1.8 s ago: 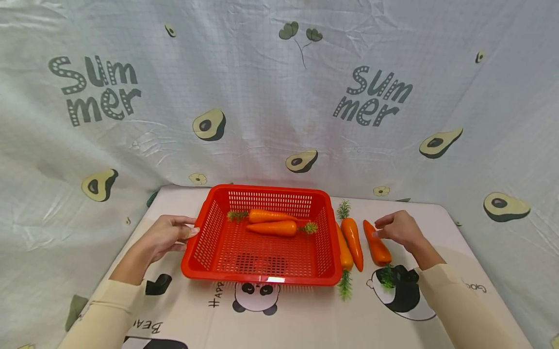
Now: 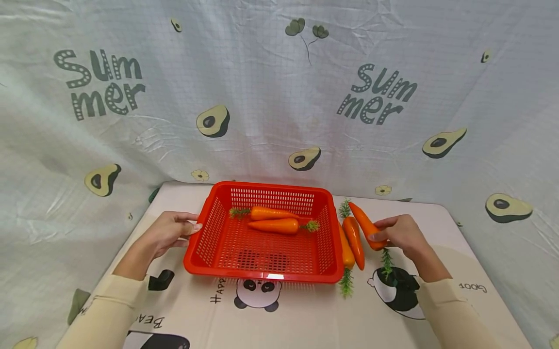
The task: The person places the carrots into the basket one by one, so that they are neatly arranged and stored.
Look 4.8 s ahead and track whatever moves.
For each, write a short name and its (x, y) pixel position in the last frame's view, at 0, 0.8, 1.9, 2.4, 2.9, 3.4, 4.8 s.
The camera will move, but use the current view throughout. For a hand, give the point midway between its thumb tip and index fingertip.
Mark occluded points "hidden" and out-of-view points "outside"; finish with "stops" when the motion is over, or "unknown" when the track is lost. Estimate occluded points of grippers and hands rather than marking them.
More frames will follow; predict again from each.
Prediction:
orange carrot with green leaves: (369, 228) (354, 220) (315, 210) (302, 210) (289, 214) (279, 217) (276, 228)
right hand: (367, 232) (352, 224) (319, 216) (307, 216) (295, 217) (285, 219) (279, 227)

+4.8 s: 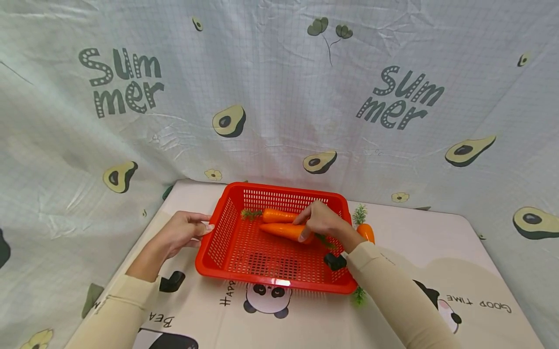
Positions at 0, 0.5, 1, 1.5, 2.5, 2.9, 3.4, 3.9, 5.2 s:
orange carrot with green leaves: (367, 236) (367, 236) (367, 236) (367, 236) (367, 236) (367, 236) (367, 236) (380, 249) (386, 239)
right hand: (292, 231) (292, 231) (292, 235) (292, 238) (312, 211) (345, 208) (369, 240) (366, 253) (367, 240)

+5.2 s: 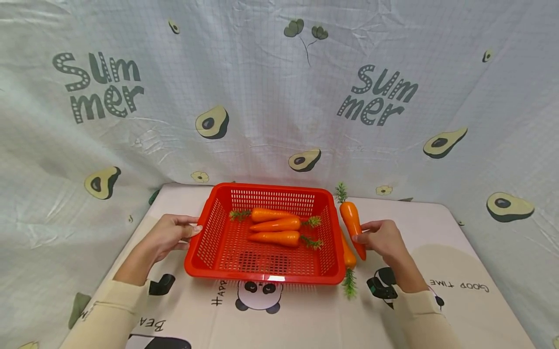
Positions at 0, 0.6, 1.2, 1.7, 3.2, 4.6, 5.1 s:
orange carrot with green leaves: (353, 226) (345, 219) (333, 215) (321, 214) (284, 220) (270, 236) (268, 241)
right hand: (353, 234) (345, 227) (334, 224) (323, 223) (291, 228) (276, 240) (275, 241)

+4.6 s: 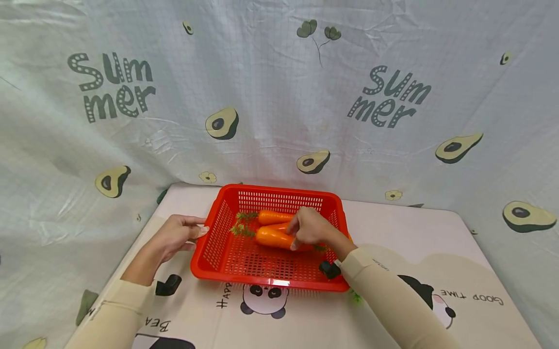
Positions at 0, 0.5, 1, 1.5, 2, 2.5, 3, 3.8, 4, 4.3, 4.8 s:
orange carrot with green leaves: (278, 238) (276, 243) (276, 244) (276, 251) (279, 256) stops
light orange carrot with green leaves: (351, 239) (351, 239) (351, 239) (351, 239) (351, 239) (351, 239) (351, 239) (368, 253) (373, 249) (379, 244) (376, 236)
right hand: (284, 242) (282, 243) (282, 245) (286, 249) (290, 228) (331, 216) (353, 245) (351, 256) (354, 253) (360, 247) (357, 240)

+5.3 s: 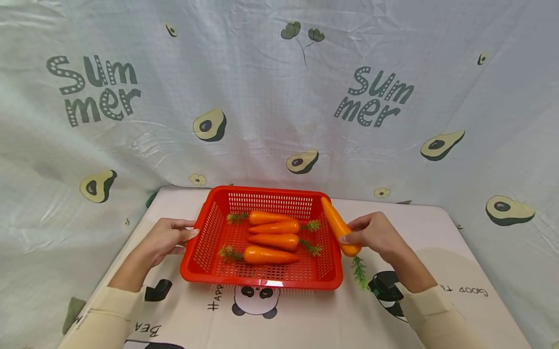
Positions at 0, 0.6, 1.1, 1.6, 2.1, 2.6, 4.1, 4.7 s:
light orange carrot with green leaves: (340, 229) (323, 226) (300, 230) (289, 240) (283, 246) (281, 252) (273, 260) (272, 263)
right hand: (338, 234) (322, 232) (303, 236) (292, 242) (287, 248) (283, 253) (277, 261) (273, 263)

